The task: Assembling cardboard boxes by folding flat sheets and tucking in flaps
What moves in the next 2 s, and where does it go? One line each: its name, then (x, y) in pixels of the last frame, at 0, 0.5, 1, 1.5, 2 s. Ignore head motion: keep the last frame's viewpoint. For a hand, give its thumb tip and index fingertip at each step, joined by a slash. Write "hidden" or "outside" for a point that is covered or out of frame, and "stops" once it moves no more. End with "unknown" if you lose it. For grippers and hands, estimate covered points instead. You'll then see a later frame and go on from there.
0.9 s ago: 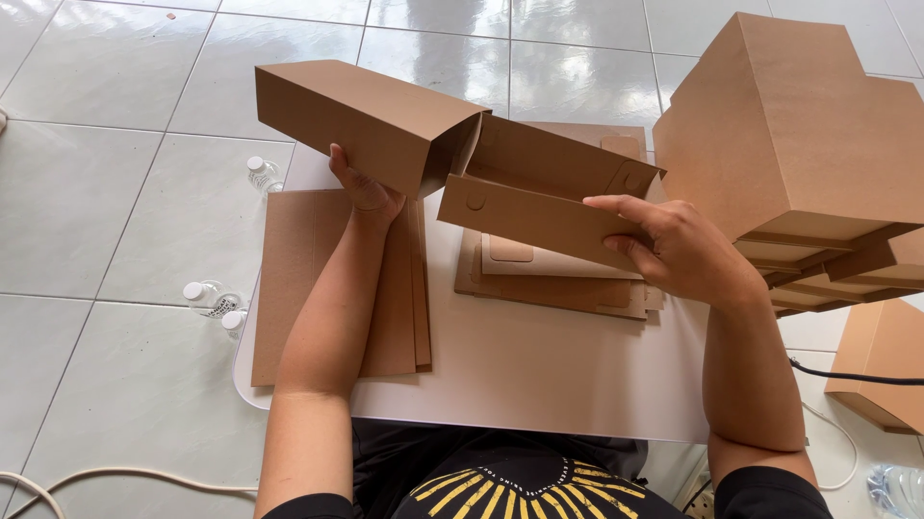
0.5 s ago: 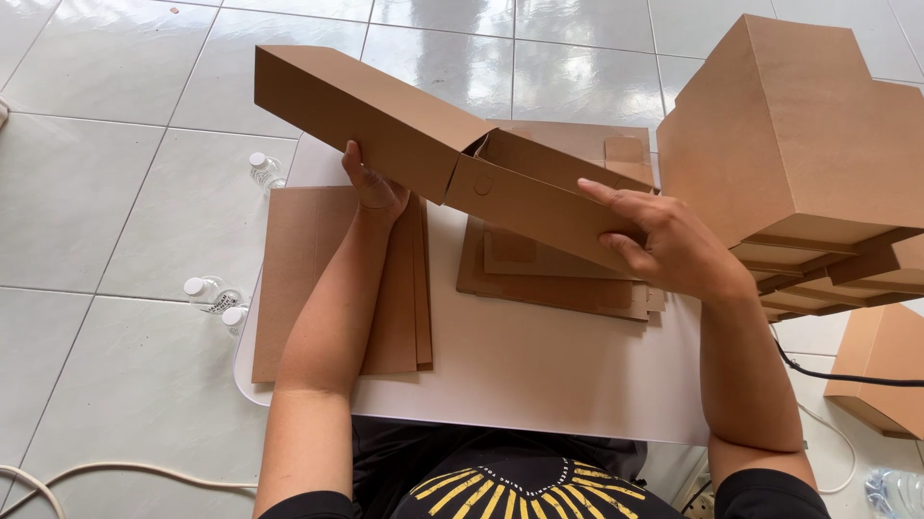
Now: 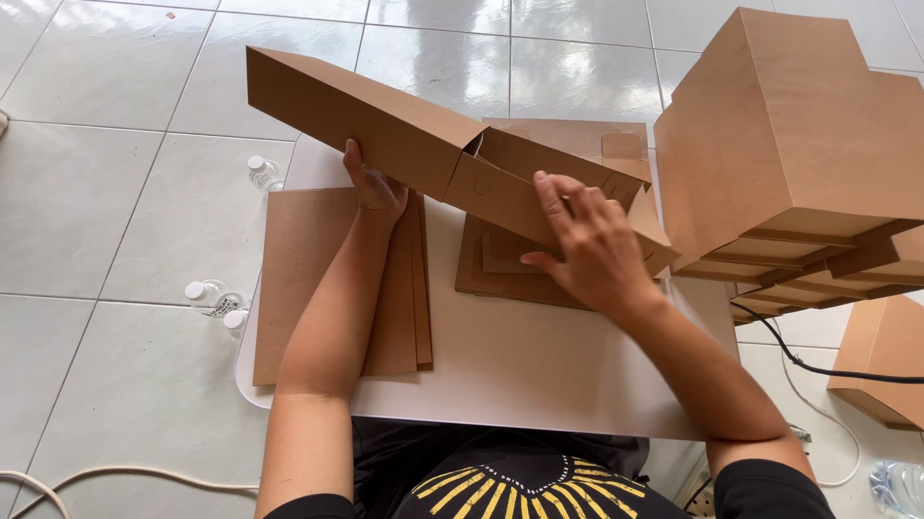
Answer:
open cardboard tray: (557, 199) (561, 197) (568, 200) (575, 198) (579, 193)
left hand: (335, 131)/(371, 107) (338, 132)/(371, 107) (356, 136)/(377, 115) (363, 148)/(378, 117) (371, 157)/(390, 126)
right hand: (526, 261)/(534, 177) (476, 213)/(473, 157) (485, 218)/(483, 168) (490, 213)/(497, 157) (493, 210)/(502, 150)

